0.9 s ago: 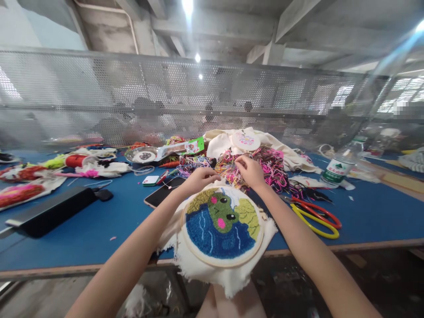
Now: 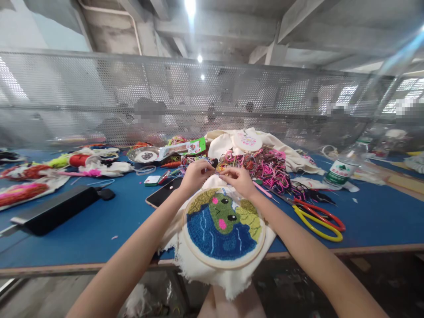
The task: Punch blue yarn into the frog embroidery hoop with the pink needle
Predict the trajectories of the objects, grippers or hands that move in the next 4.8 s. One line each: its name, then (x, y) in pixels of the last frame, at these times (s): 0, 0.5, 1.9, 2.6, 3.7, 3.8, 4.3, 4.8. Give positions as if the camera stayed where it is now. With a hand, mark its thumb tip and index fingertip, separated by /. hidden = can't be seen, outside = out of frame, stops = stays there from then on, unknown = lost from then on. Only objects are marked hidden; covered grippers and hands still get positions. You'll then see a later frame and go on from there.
thin wire threader: (218, 173) (222, 172) (219, 173) (224, 169) (228, 149) stops
left hand: (216, 171)/(216, 173) (216, 172)/(218, 176) (215, 172)/(217, 177) (225, 168)/(224, 171) (227, 121)/(229, 122) (226, 122)/(228, 122) (226, 124)/(224, 125) (222, 125)/(222, 128)
right hand: (220, 177)/(221, 177) (224, 174)/(223, 174) (221, 176)/(220, 179) (225, 169)/(226, 170) (226, 172)/(223, 170) (226, 172)/(224, 171) (233, 168)/(232, 171) (235, 167)/(234, 172)

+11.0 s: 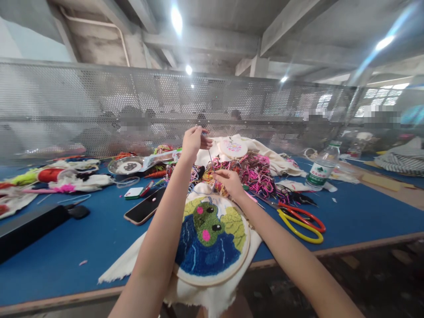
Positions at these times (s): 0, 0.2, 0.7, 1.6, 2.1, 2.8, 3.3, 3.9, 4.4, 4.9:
pink punch needle: (252, 198) (252, 198) (252, 198) (252, 198) (252, 198) (252, 198) (252, 198) (252, 198) (255, 200) (191, 163)
thin wire threader: (210, 155) (210, 155) (209, 155) (208, 155) (207, 155) (207, 155) (211, 153) (271, 133) (267, 133) (224, 164)
left hand: (201, 127)/(210, 131) (201, 127)/(209, 130) (202, 128)/(203, 128) (201, 129)/(200, 129) (200, 128)/(203, 128) (203, 127)/(203, 128) (206, 126)/(206, 128) (227, 173)/(226, 174) (250, 199)/(251, 199) (192, 158)/(194, 161)
right hand: (213, 175)/(211, 175) (213, 174)/(211, 173) (213, 175)/(212, 174) (212, 175)/(212, 175) (211, 177)/(210, 178) (211, 178)/(211, 177) (213, 175)/(213, 175) (259, 152)/(257, 152) (257, 153)/(255, 154) (238, 166)/(236, 166)

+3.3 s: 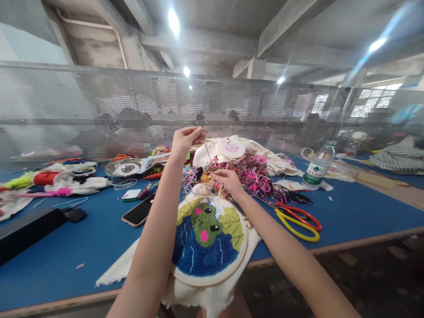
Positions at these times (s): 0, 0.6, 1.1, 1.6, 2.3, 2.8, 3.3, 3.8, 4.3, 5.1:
pink punch needle: (248, 197) (248, 197) (252, 200) (189, 164) (174, 165) (179, 164) (179, 167) (188, 167) (190, 168) (213, 191)
thin wire threader: (208, 155) (268, 134) (264, 134) (222, 165) (209, 177) (208, 175) hidden hidden hidden hidden
left hand: (203, 128)/(203, 130) (225, 174)/(223, 174) (248, 200)/(249, 200) (189, 159)/(192, 163) (172, 163)/(172, 163) (182, 163)/(181, 164) (190, 164)/(189, 168) (203, 170)/(199, 168) (203, 168)/(197, 165) (220, 189)/(219, 195)
right hand: (211, 176)/(211, 176) (256, 153)/(254, 153) (255, 154)/(252, 154) (235, 167)/(233, 167) (227, 179)/(224, 180) (222, 180)/(219, 182) (220, 180)/(218, 182) (216, 184)/(213, 184) (213, 182)/(212, 183) (232, 160)/(225, 170)

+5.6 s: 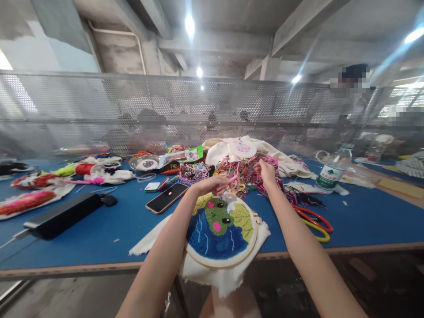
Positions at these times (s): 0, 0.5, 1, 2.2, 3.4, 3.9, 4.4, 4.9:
pink punch needle: (229, 181) (227, 178) (225, 178) (216, 170) (169, 165) (210, 163) (218, 166) (219, 165)
left hand: (233, 181)/(221, 190) (228, 178)/(226, 185) (226, 180)/(220, 187) (213, 170)/(217, 175) (186, 159)/(187, 160) (206, 158)/(209, 162) (224, 164)/(225, 166) (226, 165)/(227, 169)
right hand: (261, 156)/(255, 167) (268, 156)/(258, 163) (273, 156)/(264, 163) (254, 167)/(250, 168) (241, 175)/(240, 177) (239, 172)/(239, 172) (226, 179)/(227, 185) (229, 180)/(226, 179)

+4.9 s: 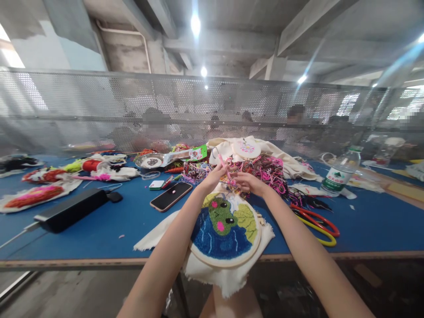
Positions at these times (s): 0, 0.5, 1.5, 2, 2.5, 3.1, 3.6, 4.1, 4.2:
pink punch needle: (223, 164) (224, 165) (223, 163) (233, 195) (228, 202) (229, 197) stops
left hand: (230, 165)/(231, 168) (231, 167)/(234, 162) (227, 169)/(229, 173) (220, 199)/(233, 194) (223, 200)/(230, 198) (218, 199)/(231, 194) (225, 198)/(229, 195) stops
right hand: (233, 179)/(230, 178) (233, 181)/(235, 184) (248, 179)/(248, 177) (265, 196)/(267, 196) (256, 195)/(260, 198) (255, 171)/(257, 175) (248, 187)/(250, 189) (242, 190)/(244, 193) (243, 190)/(244, 193)

